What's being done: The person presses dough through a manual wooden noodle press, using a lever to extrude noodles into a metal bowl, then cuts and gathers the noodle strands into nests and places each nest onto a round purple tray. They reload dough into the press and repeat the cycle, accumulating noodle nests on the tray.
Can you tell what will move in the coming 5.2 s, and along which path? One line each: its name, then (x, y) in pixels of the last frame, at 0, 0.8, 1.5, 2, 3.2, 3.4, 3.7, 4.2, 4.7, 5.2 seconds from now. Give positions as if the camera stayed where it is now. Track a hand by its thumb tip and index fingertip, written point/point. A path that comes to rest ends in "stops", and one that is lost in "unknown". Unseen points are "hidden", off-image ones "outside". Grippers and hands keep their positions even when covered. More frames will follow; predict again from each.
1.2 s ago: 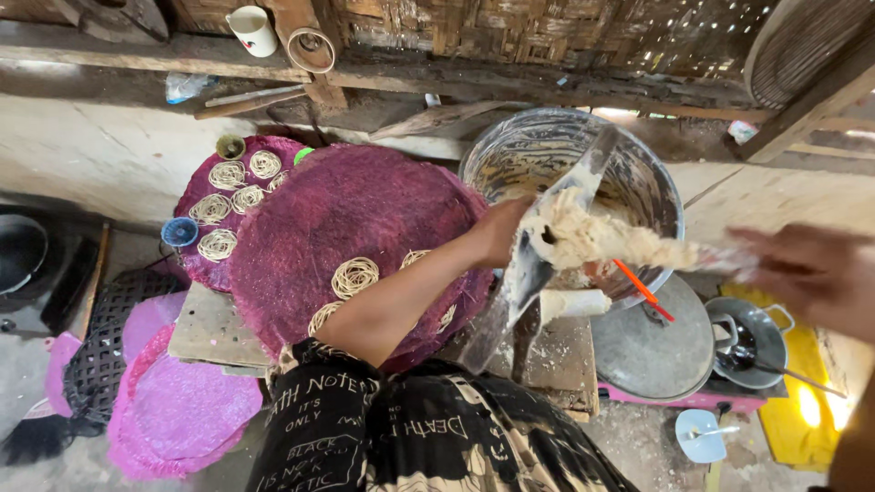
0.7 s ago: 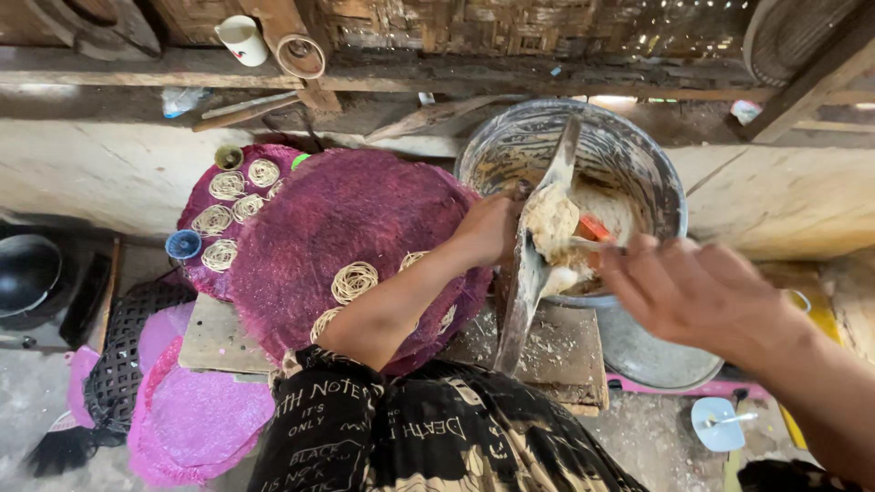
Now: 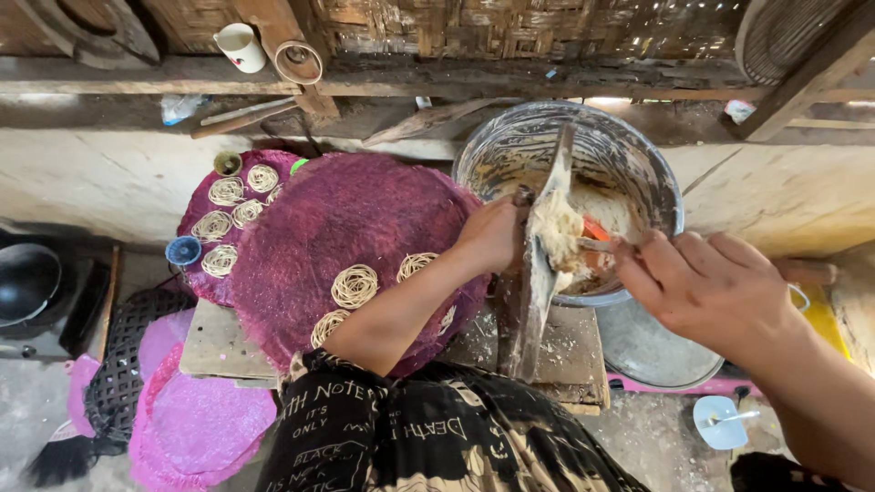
wooden noodle press body with metal cylinder: (544, 246) (510, 216) (527, 241) (544, 248) (531, 231) (515, 215) (525, 221) (502, 206) (508, 202) (330, 221)
wooden press plunger with crossbar handle: (511, 307) (511, 307) (511, 307) (511, 307) (511, 307) (511, 307) (511, 307) (511, 307) (511, 307) (412, 348)
dough-coated spatula: (593, 245) (597, 240) (578, 239) (604, 239) (588, 233) (580, 247) (582, 237) (584, 261) (662, 214) hidden
left hand: (524, 239)/(527, 218) (515, 215)/(504, 184) (509, 236)/(510, 216) (526, 247)/(526, 223) (521, 216)/(515, 195) (513, 214)/(502, 187) (516, 216)/(506, 190) (511, 213)/(502, 179) (500, 210)/(493, 183) (382, 235)/(397, 171)
right hand: (668, 261)/(640, 244) (652, 268)/(663, 244) (649, 256)/(620, 229) (663, 247)/(670, 237) (614, 261)/(631, 253) (611, 265)/(623, 258) (607, 264)/(622, 262) (626, 274)/(635, 263) (696, 268)/(701, 254) (525, 289)/(482, 304)

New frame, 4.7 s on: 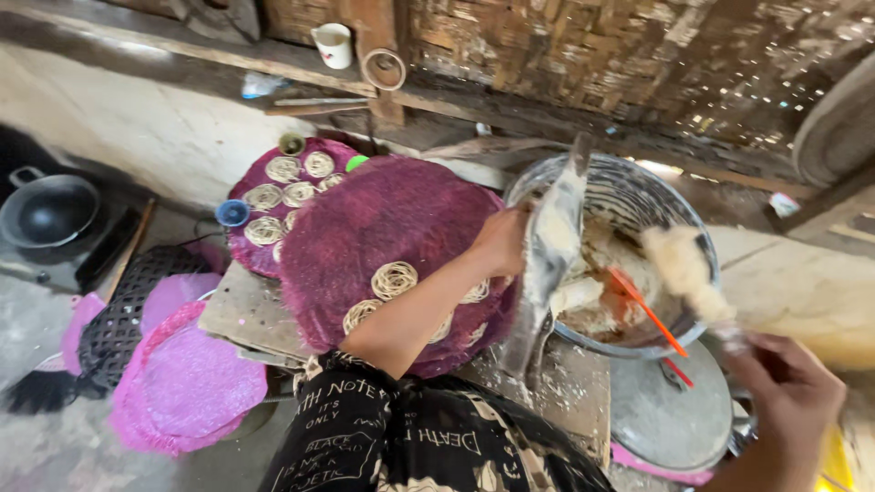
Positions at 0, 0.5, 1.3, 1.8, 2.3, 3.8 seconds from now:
wooden noodle press body with metal cylinder: (551, 246) (399, 223) (392, 272) (372, 254) (362, 273) (373, 290)
wooden press plunger with crossbar handle: (558, 303) (489, 354) (175, 253) (187, 221) (137, 212) (172, 240)
left hand: (541, 252)/(540, 225) (446, 247)/(473, 192) (403, 303)/(407, 252) (388, 283)/(387, 238) (276, 196)/(287, 119) (233, 176)/(262, 186)
right hand: (726, 353)/(733, 341) (553, 332)/(504, 338) (458, 337)/(473, 245) (460, 331)/(439, 255) (496, 295)/(434, 307) (504, 345)/(491, 327)

